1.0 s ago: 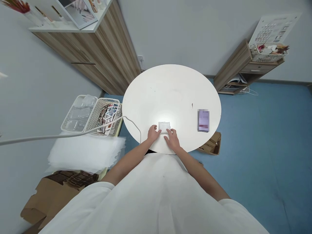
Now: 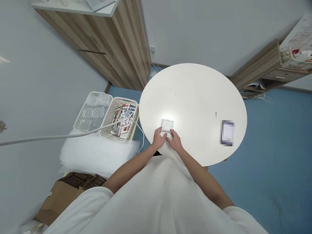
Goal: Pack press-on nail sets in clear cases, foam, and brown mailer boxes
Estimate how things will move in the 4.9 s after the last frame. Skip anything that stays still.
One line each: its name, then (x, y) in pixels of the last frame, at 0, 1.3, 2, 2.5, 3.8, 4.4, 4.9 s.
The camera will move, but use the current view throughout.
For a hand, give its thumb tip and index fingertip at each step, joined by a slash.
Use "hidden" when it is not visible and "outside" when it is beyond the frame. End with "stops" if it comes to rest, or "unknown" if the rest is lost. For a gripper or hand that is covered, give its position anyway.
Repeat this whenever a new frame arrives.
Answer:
white foam-wrapped nail case: (167, 125) (149, 113) stops
brown cardboard mailer box: (61, 201) (61, 201) (61, 201) (61, 201) (72, 206) (72, 210) (80, 199)
left hand: (166, 134)/(162, 128) (150, 128)/(144, 120) (132, 159)/(131, 154) (93, 205)/(91, 201) (87, 219)/(92, 211) (89, 225)/(90, 218) (83, 221)/(71, 222)
right hand: (168, 138)/(170, 129) (151, 131)/(155, 120) (137, 158)/(135, 155) (100, 193)/(97, 188) (106, 207)/(106, 201) (84, 205)/(87, 188) (90, 200)/(94, 180)

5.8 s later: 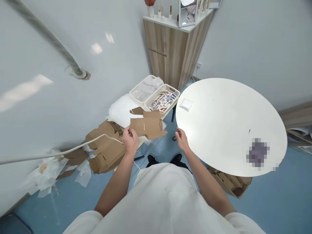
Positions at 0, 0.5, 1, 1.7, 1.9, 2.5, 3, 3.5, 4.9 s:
brown cardboard mailer box: (148, 124) (183, 116) (210, 132) (210, 132) (212, 130) (215, 130) (214, 130) (212, 133) (208, 134)
left hand: (133, 132)/(132, 128) (162, 117)/(161, 116) (191, 125)/(191, 123) (197, 142)/(200, 136) (197, 139)/(198, 140) (201, 139)/(205, 140) (205, 141)/(211, 126) (200, 145)/(211, 131) (195, 139)/(198, 133)
right hand: (176, 134)/(175, 129) (196, 127)/(193, 123) (225, 146)/(223, 145) (222, 152)/(225, 151) (225, 154)/(224, 152) (235, 128)/(232, 130) (230, 132)/(229, 136) (211, 147)/(219, 134) (203, 151)/(210, 137)

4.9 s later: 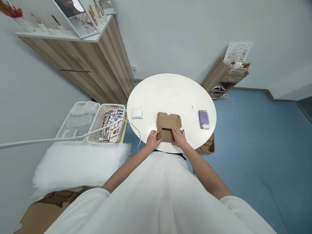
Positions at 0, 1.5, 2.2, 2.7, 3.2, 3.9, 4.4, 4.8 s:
brown cardboard mailer box: (168, 128) (168, 127) (171, 126) (172, 126) (172, 126) (173, 125) (175, 117) (177, 116)
left hand: (161, 139)/(160, 133) (163, 144)/(161, 125) (168, 143)/(165, 125) (169, 143)/(165, 125) (169, 142)/(164, 124) (168, 138)/(163, 131) (170, 132)/(163, 124) (172, 133)/(164, 123)
right hand: (173, 144)/(171, 128) (175, 144)/(171, 128) (186, 134)/(186, 131) (182, 136)/(182, 136) (180, 135)/(182, 136) (183, 136)/(183, 132) (182, 132)/(184, 125) (182, 133)/(186, 125)

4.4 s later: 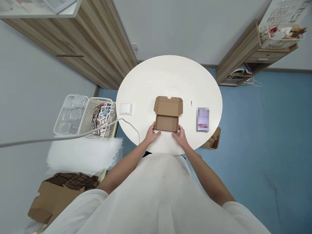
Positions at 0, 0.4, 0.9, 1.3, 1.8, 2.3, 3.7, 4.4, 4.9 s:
white foam-wrapped nail case: (126, 109) (126, 109) (126, 109) (126, 109) (128, 111) (142, 114) (166, 126) stops
left hand: (160, 132)/(154, 121) (162, 133)/(155, 121) (148, 128)/(140, 120) (124, 117)/(118, 112) (126, 116)/(125, 110) (138, 120)/(137, 113) (167, 135)/(166, 130) (157, 132)/(155, 125) (156, 130)/(153, 123)
right hand: (173, 133)/(178, 125) (173, 134)/(180, 125) (163, 133)/(165, 125) (133, 117)/(136, 114) (132, 114)/(134, 111) (146, 119)/(147, 115) (177, 132)/(176, 124) (174, 132)/(180, 122) (175, 126)/(177, 122)

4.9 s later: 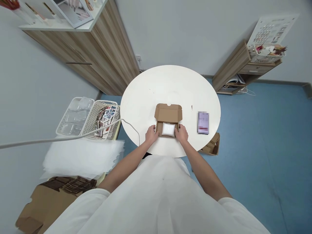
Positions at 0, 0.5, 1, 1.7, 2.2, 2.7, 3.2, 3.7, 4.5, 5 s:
brown cardboard mailer box: (168, 122) (168, 122) (168, 120) (167, 128) (163, 133) (163, 131) (163, 132) (162, 133) (162, 129) (161, 130)
left hand: (158, 132)/(155, 126) (159, 126)/(154, 120) (155, 112)/(159, 115) (149, 119)/(157, 123) (150, 126)/(154, 129) (149, 135)/(150, 132) (153, 141)/(154, 132) (150, 143)/(153, 131) (152, 127)/(153, 121) (151, 128)/(152, 123)
right hand: (176, 129)/(178, 125) (178, 124)/(182, 121) (183, 109)/(179, 117) (185, 125)/(179, 123) (176, 130)/(173, 130) (172, 141)/(174, 138) (166, 147)/(171, 137) (166, 148)/(170, 136) (173, 127)/(171, 131) (171, 131)/(171, 128)

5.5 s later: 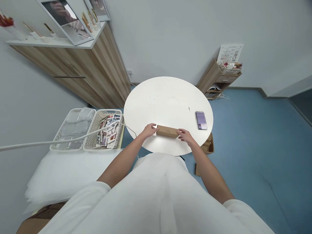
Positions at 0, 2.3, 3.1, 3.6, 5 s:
brown cardboard mailer box: (167, 132) (199, 140) (228, 142) (220, 129) hidden
left hand: (159, 128)/(158, 127) (199, 142)/(194, 132) (230, 146)/(222, 135) (213, 148)/(208, 144) (152, 153)/(148, 151)
right hand: (178, 131)/(177, 129) (209, 150)/(212, 140) (234, 150)/(241, 148) (219, 152)/(222, 147) (160, 138)/(159, 138)

